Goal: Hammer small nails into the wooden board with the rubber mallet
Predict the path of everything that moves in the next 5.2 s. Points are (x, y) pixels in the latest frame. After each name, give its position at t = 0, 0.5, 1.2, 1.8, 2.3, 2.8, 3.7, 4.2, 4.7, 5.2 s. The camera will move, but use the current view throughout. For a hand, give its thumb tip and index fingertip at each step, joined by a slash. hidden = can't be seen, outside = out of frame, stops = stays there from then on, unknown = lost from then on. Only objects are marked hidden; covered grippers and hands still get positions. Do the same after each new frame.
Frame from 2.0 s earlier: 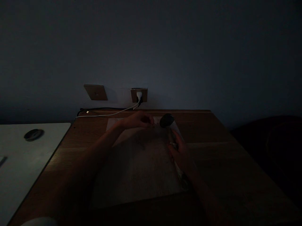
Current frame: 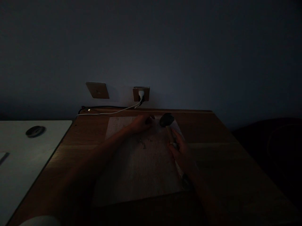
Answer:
rubber mallet with black head and pale handle: (173, 145) (168, 146) (167, 146) (166, 147) (166, 146) (170, 145) stops
left hand: (151, 125)/(154, 120) (150, 125)/(155, 118) (149, 125)/(154, 117) (150, 125)/(155, 117) (149, 125)/(155, 118) (146, 138)/(149, 134) (143, 122)/(148, 123) (142, 124)/(146, 125) stops
right hand: (168, 143)/(170, 129) (163, 145)/(163, 130) (161, 145)/(162, 131) (161, 146)/(161, 131) (161, 145)/(162, 131) (165, 142)/(169, 129) stops

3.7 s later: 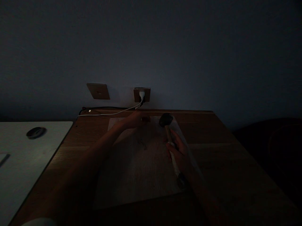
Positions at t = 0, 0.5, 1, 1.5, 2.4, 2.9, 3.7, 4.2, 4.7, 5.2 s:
rubber mallet with black head and pale handle: (171, 145) (171, 145) (171, 145) (171, 145) (171, 145) (171, 145) (160, 143) (158, 145) stops
left hand: (144, 123)/(149, 124) (143, 124)/(147, 125) (143, 125)/(147, 127) (144, 125)/(147, 127) (145, 125)/(148, 124) (145, 126)/(147, 123) (146, 126)/(149, 120) (145, 127)/(149, 115) stops
right hand: (166, 143)/(169, 130) (166, 143)/(169, 130) (166, 143)/(169, 130) (166, 143)/(168, 130) (166, 143)/(168, 129) (166, 143)/(168, 130) (155, 142)/(157, 129) (153, 144)/(155, 130) stops

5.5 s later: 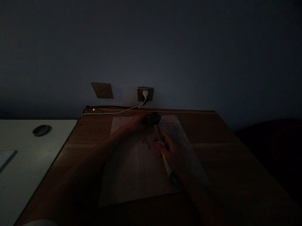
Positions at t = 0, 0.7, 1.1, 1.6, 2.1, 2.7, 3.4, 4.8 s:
rubber mallet with black head and pale handle: (161, 144) (161, 144) (162, 145) (163, 143) (167, 142) (166, 141) (164, 132) (161, 141)
left hand: (149, 125)/(153, 116) (148, 125)/(152, 116) (147, 125)/(152, 116) (147, 125)/(152, 117) (143, 126)/(149, 120) (143, 140)/(144, 139) (140, 124)/(143, 122) (143, 125)/(144, 114)
right hand: (157, 143)/(157, 129) (157, 143)/(158, 129) (156, 136)/(154, 133) (156, 131)/(157, 132) (157, 128)/(159, 133) (157, 128)/(160, 133) (154, 118)/(157, 124) (149, 132)/(149, 132)

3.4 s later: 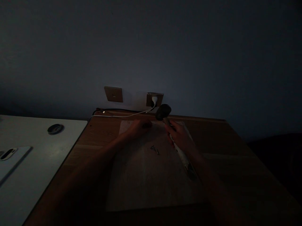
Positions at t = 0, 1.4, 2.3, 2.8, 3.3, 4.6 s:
rubber mallet with black head and pale handle: (174, 139) (170, 148) (170, 148) (168, 148) (176, 143) (176, 145)
left hand: (148, 128)/(151, 127) (151, 130)/(152, 118) (150, 130)/(153, 118) (150, 130)/(153, 119) (146, 134)/(151, 130) (149, 143)/(150, 145)
right hand: (164, 124)/(167, 130) (158, 137)/(157, 138) (158, 137)/(156, 136) (158, 137)/(156, 138) (164, 132)/(161, 132) (163, 133)/(161, 133)

